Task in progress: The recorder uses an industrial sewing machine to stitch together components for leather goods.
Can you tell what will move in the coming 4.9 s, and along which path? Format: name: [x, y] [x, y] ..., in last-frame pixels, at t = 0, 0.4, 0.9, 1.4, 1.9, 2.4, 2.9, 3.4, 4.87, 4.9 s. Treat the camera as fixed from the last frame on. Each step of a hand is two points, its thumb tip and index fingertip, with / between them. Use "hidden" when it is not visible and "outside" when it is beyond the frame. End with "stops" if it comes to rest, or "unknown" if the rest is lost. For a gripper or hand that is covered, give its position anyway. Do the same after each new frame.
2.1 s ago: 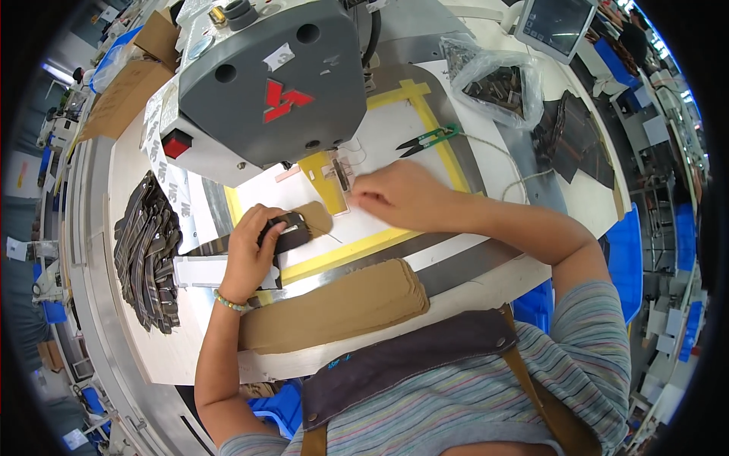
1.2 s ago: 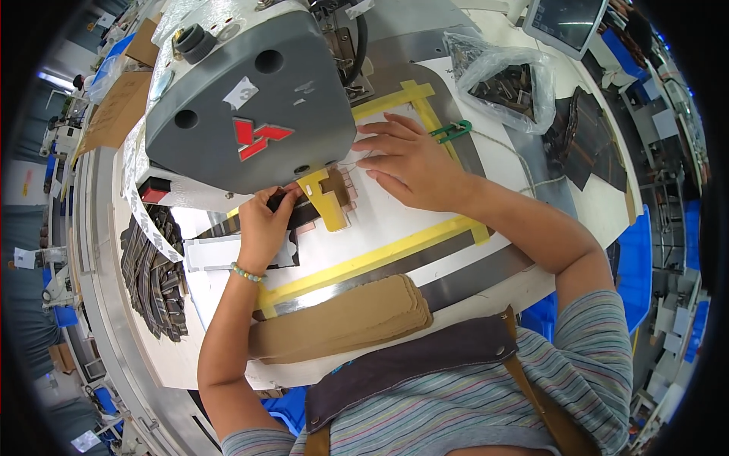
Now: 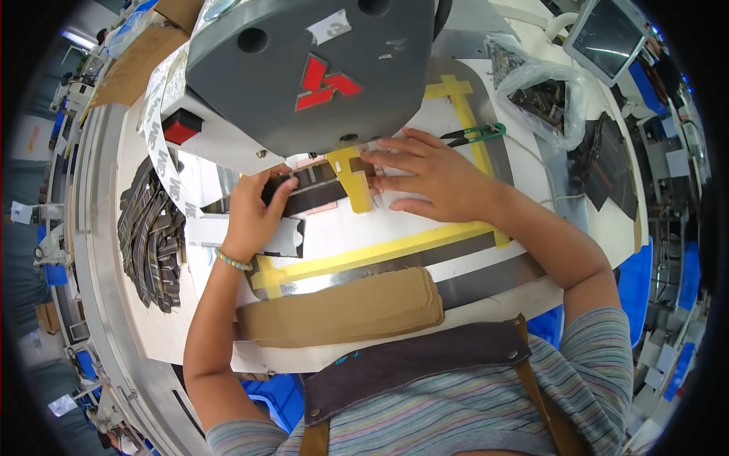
dark plaid strap with tan and white backing: [301, 190] [297, 187] [307, 189] [300, 191] [296, 185] [310, 189] [273, 194] [271, 192] [262, 200] [263, 200]
left hand: [293, 187]/[283, 169] [281, 170]/[278, 165] [301, 168]/[295, 167] [279, 175]/[274, 171] [275, 164]/[267, 156] [307, 167]/[297, 166] [334, 220]/[331, 187] [326, 217]/[322, 182] [325, 227]/[319, 186] [325, 227]/[320, 185]
right hand: [394, 208]/[376, 188] [397, 205]/[375, 183] [403, 180]/[389, 170] [392, 212]/[372, 190] [392, 206]/[373, 188] [394, 202]/[373, 185] [395, 204]/[374, 184] [395, 202]/[376, 183] [401, 185]/[388, 170] [400, 188]/[386, 173]

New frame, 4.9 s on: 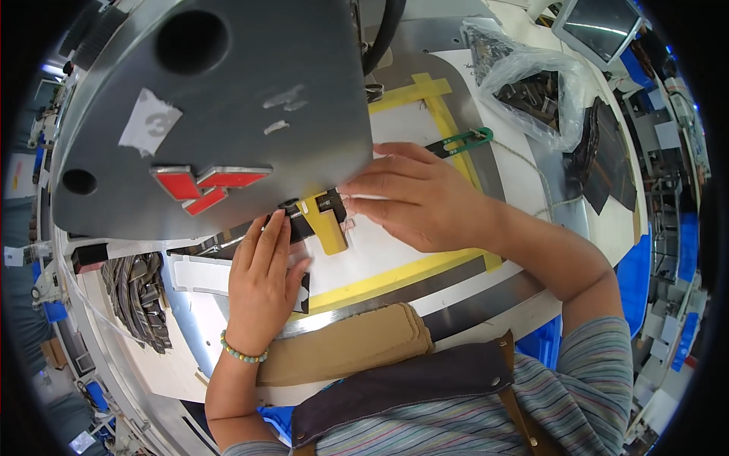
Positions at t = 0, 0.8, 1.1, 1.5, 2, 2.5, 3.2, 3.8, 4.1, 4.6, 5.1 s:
small dark fabric loop: hidden hidden hidden hidden hidden hidden [395, 276] [357, 305] [319, 205] stops
left hand: [297, 261]/[285, 220] [301, 263]/[296, 220] [300, 262]/[296, 219] [301, 263]/[296, 218] [301, 259]/[297, 216] [302, 253]/[295, 213] [366, 314]/[353, 252] [347, 289]/[352, 280] [301, 241]/[301, 223] [318, 253]/[318, 205] [328, 253]/[324, 207]
right hand: [372, 215]/[355, 201] [371, 226]/[353, 212] [373, 221]/[353, 207] [368, 224]/[347, 210] [380, 209]/[359, 193] [530, 97]/[531, 99] [408, 237]/[392, 220] [398, 295]/[375, 290] [363, 208]/[345, 198] [357, 213]/[350, 208] [371, 218]/[353, 198]

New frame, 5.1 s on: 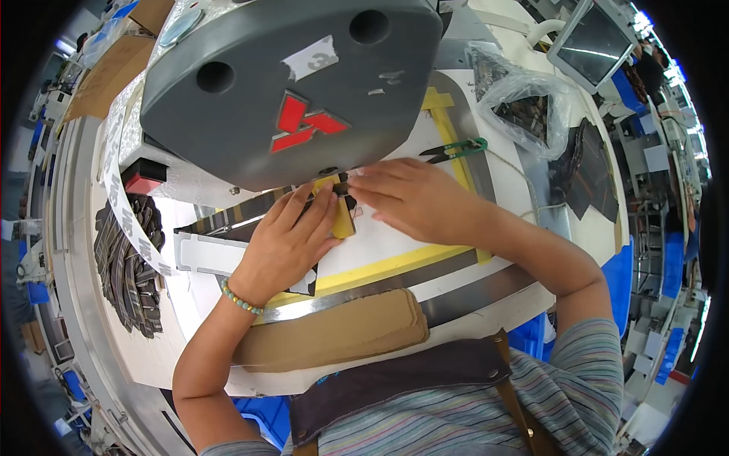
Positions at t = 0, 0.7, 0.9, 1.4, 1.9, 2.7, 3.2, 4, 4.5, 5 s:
dark plaid strap with tan and white backing: [241, 219] [238, 220] [241, 219] [243, 219] [231, 217] [229, 216] [265, 213] [255, 217] [244, 252] [353, 248]
left hand: [332, 242]/[333, 198] [332, 243]/[329, 199] [330, 244]/[328, 199] [333, 242]/[329, 199] [328, 218]/[329, 173] [332, 218]/[329, 174] [272, 266]/[276, 231] [262, 272]/[249, 249] [357, 290]/[357, 281] [353, 266]/[346, 216]
right hand: [376, 211]/[362, 191] [378, 211]/[370, 173] [375, 218]/[359, 185] [370, 216]/[355, 197] [373, 190]/[365, 150] [372, 189]/[365, 152] [375, 206]/[367, 166] [400, 214]/[384, 184] [359, 260]/[332, 237] [367, 176]/[369, 161]

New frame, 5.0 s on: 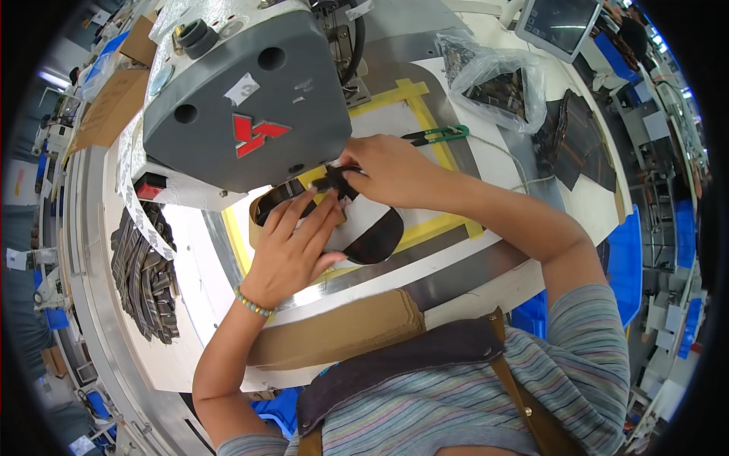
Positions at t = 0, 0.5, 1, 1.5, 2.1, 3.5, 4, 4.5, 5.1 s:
dark plaid strap with tan and white backing: [337, 237] [346, 235] [349, 235] [347, 238] [343, 238] [324, 210] [322, 213] [327, 240] [334, 238]
left hand: [345, 257]/[334, 211] [343, 234]/[338, 201] [340, 232]/[335, 194] [339, 229]/[336, 193] [318, 223]/[316, 191] [306, 190]/[293, 174] [303, 183]/[290, 179] [311, 193]/[307, 189] [320, 180]/[308, 194]
right hand: [351, 173]/[352, 159] [348, 171]/[351, 163] [344, 167]/[347, 160] [389, 177]/[360, 183] [382, 186]/[353, 193] [361, 152]/[338, 153] [361, 161]/[341, 159] [376, 171]/[345, 155] [379, 190]/[345, 195]

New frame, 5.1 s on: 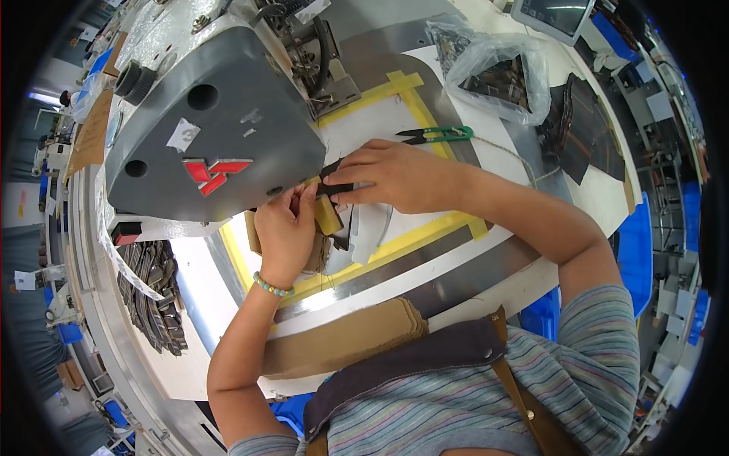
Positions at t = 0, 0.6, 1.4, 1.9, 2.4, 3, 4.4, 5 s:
dark plaid strap with tan and white backing: [333, 246] [336, 250] [331, 252] [330, 251] [331, 248] [327, 229] [323, 238] [321, 236]
left hand: [313, 187]/[304, 202] [326, 222]/[325, 193] [319, 215]/[302, 181] [314, 231]/[304, 186] [319, 234]/[306, 188] [306, 209]/[298, 178] [306, 216]/[300, 178] [305, 215]/[299, 184]
right hand: [376, 193]/[340, 202] [372, 195]/[342, 198] [369, 197]/[339, 190] [366, 199]/[340, 191] [367, 198]/[339, 190] [352, 178]/[331, 172] [357, 178]/[334, 167] [361, 176]/[335, 164]

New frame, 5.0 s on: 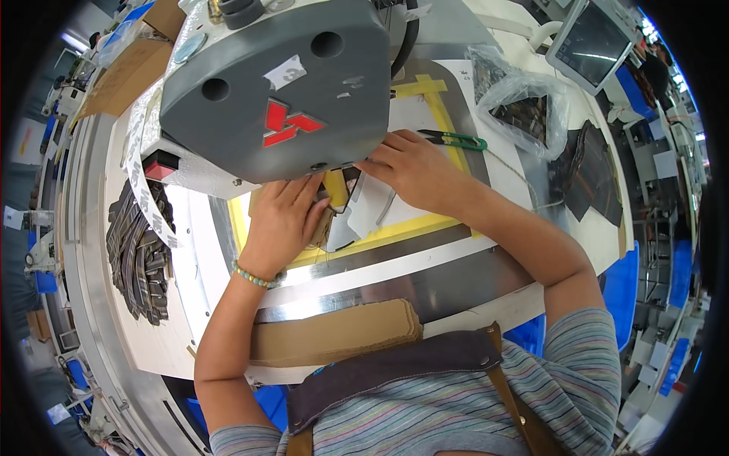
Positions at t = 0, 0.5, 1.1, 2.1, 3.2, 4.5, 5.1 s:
left hand: [321, 203]/[322, 171] [491, 311]/[525, 304] [492, 266]/[514, 266] [312, 216]/[306, 206] [305, 188]/[292, 177] stops

